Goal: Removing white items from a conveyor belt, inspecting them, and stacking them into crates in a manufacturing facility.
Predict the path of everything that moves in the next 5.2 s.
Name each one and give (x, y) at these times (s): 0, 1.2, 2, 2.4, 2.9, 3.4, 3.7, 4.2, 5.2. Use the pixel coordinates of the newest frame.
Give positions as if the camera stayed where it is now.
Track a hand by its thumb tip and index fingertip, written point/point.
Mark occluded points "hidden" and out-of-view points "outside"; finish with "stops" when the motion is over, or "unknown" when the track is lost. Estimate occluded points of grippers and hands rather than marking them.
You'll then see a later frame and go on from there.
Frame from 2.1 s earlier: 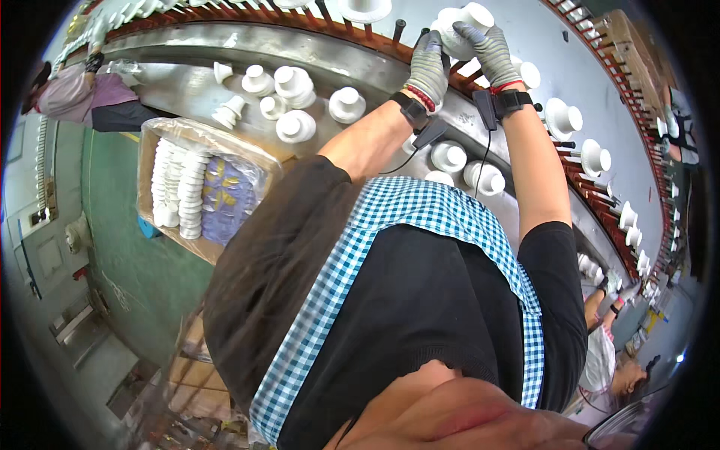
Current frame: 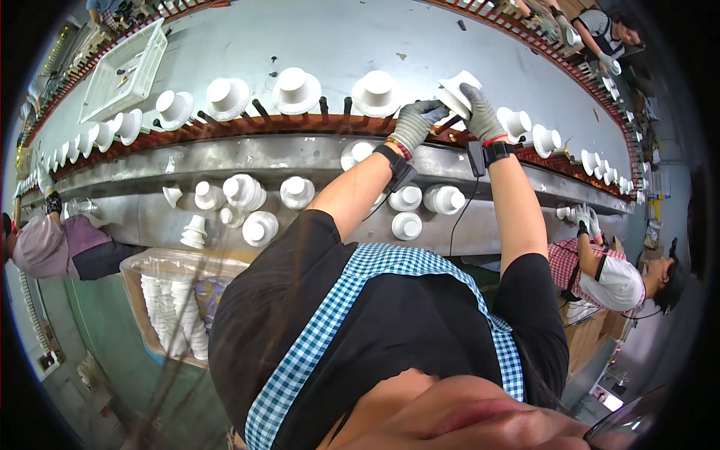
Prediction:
white flanged plastic cup: (458, 93) (373, 100) (538, 165) (525, 99) (501, 128) hidden hidden hidden hidden
white flanged plastic cup: (406, 226) (406, 226) (406, 226) (406, 226) (406, 226) (406, 226) (446, 228) (470, 219) (405, 225)
left hand: (446, 113)/(444, 109) (326, 107)/(326, 96) (488, 150)/(490, 133) (501, 136)/(503, 126) (496, 129)/(494, 116) (436, 218)/(431, 211) (394, 210)/(392, 196) (425, 219)/(428, 201) (413, 227)/(400, 212)
right hand: (459, 91)/(450, 85) (386, 102)/(377, 88) (538, 168)/(534, 157) (531, 98)/(525, 91) (500, 124)/(514, 103) (468, 212)/(474, 198) (447, 239)/(456, 223) (471, 232)/(480, 217) (413, 238)/(410, 207)

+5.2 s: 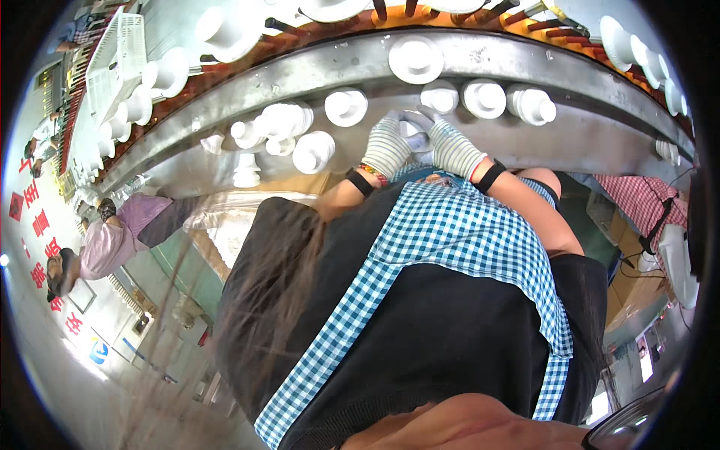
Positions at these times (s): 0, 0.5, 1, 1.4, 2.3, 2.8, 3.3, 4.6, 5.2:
white flanged plastic cup: (414, 133) (493, 109) outside outside hidden hidden hidden hidden hidden
white flanged plastic cup: hidden (458, 151) (458, 151) (458, 151) (458, 151) (523, 131) (640, 131) hidden hidden
stack of white plastic cups: (415, 114) (415, 114) (415, 114) (415, 114) (415, 114) (439, 113) (477, 160) (562, 96) (520, 172)
left hand: (421, 137)/(405, 119) (478, 106)/(478, 101) (443, 6)/outside outside (452, 144)/(454, 139) (456, 127)/(441, 102) (481, 179)/(474, 160) (602, 40)/outside (443, 118)/(464, 97)
right hand: (421, 151)/(411, 114) (484, 124)/(500, 83) outside outside (474, 127)/(469, 117) (518, 132)/(512, 115) (650, 121)/(626, 94) unknown

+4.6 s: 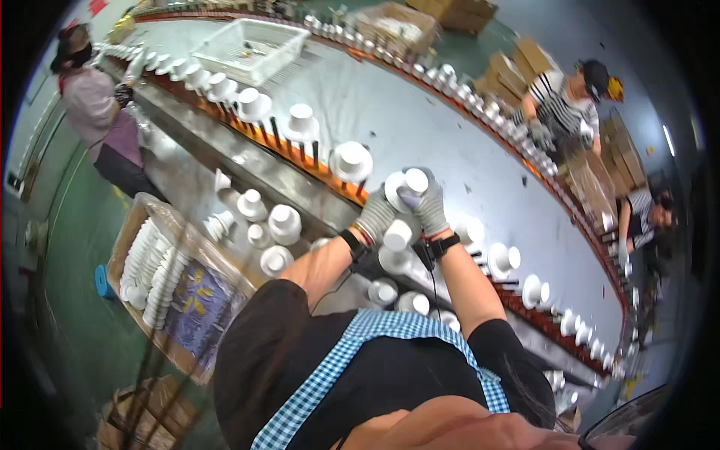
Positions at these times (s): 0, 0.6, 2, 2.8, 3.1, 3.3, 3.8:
white flanged plastic cup: (406, 188) (434, 199) hidden hidden hidden hidden hidden
stack of white plastic cups: (398, 234) (368, 245) (493, 225) (433, 183) (413, 176) (392, 170) hidden
wide white flanged plastic cup: (395, 260) (395, 260) (395, 260) (395, 260) (395, 260) (395, 260) (423, 275)
left hand: (412, 202)/(416, 187) (353, 211)/(362, 214) (477, 236)/(473, 226) (430, 200)/(428, 189) (394, 195)/(397, 189) (368, 251)/(367, 249) (422, 282)/(423, 280)
right hand: (407, 189)/(417, 174) (367, 274)/(377, 232) (491, 220)/(498, 212) (427, 183)/(440, 174) (408, 176)/(424, 165) (394, 211)/(407, 185) (429, 267)/(426, 265)

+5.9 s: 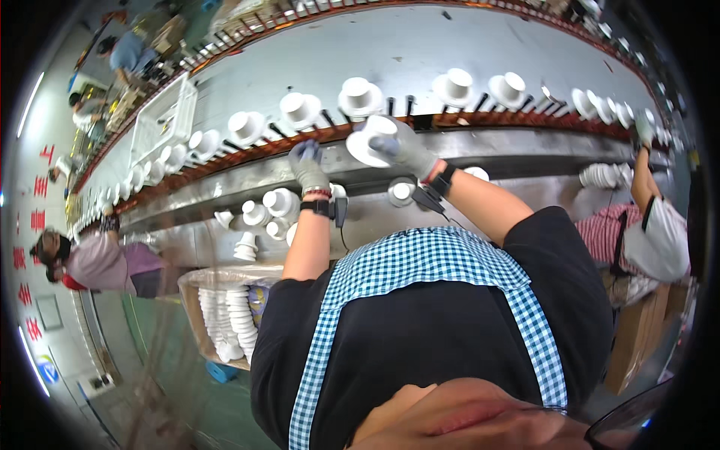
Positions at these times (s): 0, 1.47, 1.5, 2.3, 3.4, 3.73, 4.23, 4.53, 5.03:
wide white flanged plastic cup: (372, 141) (534, 83) (531, 82) hidden hidden hidden hidden hidden hidden
short stack of white plastic cups: (402, 191) (402, 191) (402, 191) (402, 191) (500, 186) (489, 206) (466, 204) (425, 201) (503, 148)
left hand: (315, 150)/(309, 142) (522, 99)/(512, 93) (524, 99)/(513, 91) (484, 108)/(475, 99) (480, 216)/(476, 218) (481, 207)/(475, 204) (477, 195)/(470, 193) (437, 196)/(429, 190) (538, 151)/(535, 142)
right hand: (373, 139)/(369, 127) (530, 85)/(521, 71) (528, 84)/(521, 69) (509, 72)/(503, 45) (503, 198)/(505, 177) (499, 213)/(500, 194) (629, 192)/(618, 180) (639, 186)/(635, 179) (611, 199)/(606, 142)

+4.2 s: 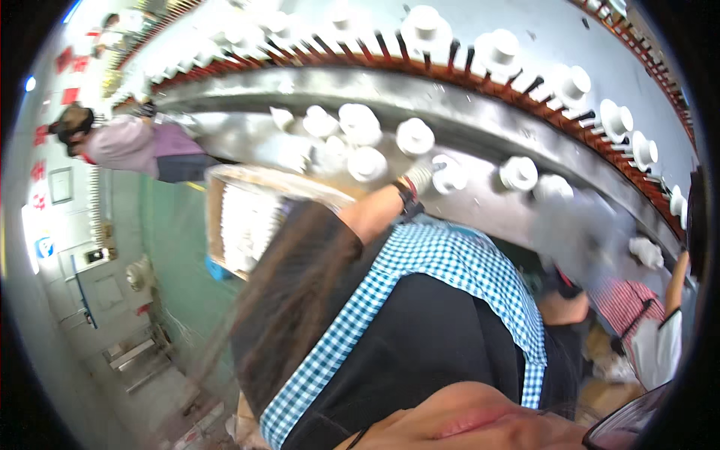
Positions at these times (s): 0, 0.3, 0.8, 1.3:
short stack of white plastic cups: (448, 174) (417, 166) (506, 144) (642, 220)
left hand: (449, 165)/(447, 163) (406, 151)/(406, 145) (480, 130)/(490, 125) (623, 181)/(623, 175)
right hand: (555, 195)/(546, 178) (633, 244)/(631, 233) (538, 198)/(556, 141) (644, 218)/(633, 195)

